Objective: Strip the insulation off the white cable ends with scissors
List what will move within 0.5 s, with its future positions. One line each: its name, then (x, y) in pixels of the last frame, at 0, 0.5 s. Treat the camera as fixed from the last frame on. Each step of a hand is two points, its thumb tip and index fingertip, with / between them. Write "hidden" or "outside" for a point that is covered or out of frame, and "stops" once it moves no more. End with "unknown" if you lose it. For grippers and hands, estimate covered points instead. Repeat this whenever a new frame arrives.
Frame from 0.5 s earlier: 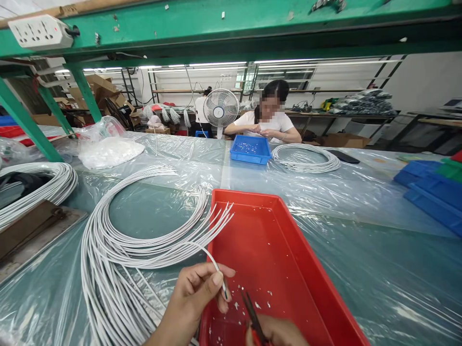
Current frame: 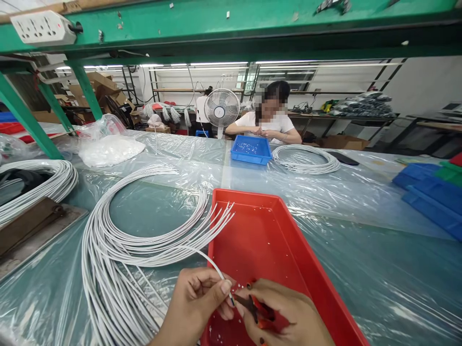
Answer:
left hand: (235, 280)/(240, 299) (239, 285)/(240, 308)

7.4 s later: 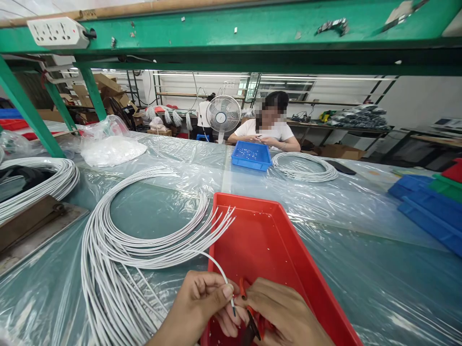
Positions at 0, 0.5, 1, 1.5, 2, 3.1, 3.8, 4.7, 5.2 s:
orange-handled scissors: (249, 317) (248, 316) (260, 310) (247, 312) (259, 306) (264, 299) (265, 298) (298, 296) (357, 296)
white cable: (213, 259) (214, 259) (213, 260) (214, 260) (205, 273) (234, 287) (235, 288) (226, 314) hidden
left hand: (236, 281)/(244, 315) (235, 279)/(241, 314) (232, 278)/(245, 297) (235, 280)/(238, 306) (241, 284)/(252, 330) (241, 288)/(245, 294) (238, 294)/(239, 295) (239, 309)/(247, 328) unknown
right hand: (264, 319)/(251, 329) (266, 316)/(249, 324) (250, 300)/(241, 305) (260, 306)/(245, 315) (249, 307)/(242, 312) (244, 292)/(240, 292) (246, 288)/(244, 297) (276, 286)/(278, 294) (321, 281)/(323, 296)

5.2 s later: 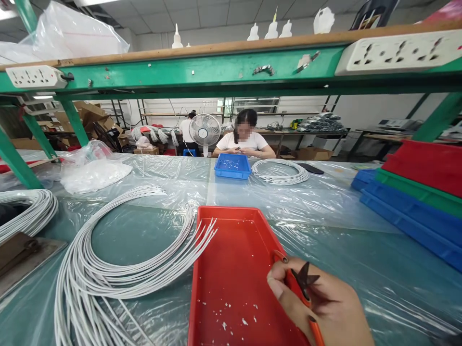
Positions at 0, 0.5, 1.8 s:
orange-handled scissors: (300, 289) (306, 299) (240, 311)
right hand: (274, 281)/(276, 294) (279, 282)/(287, 305) (247, 317)/(252, 322)

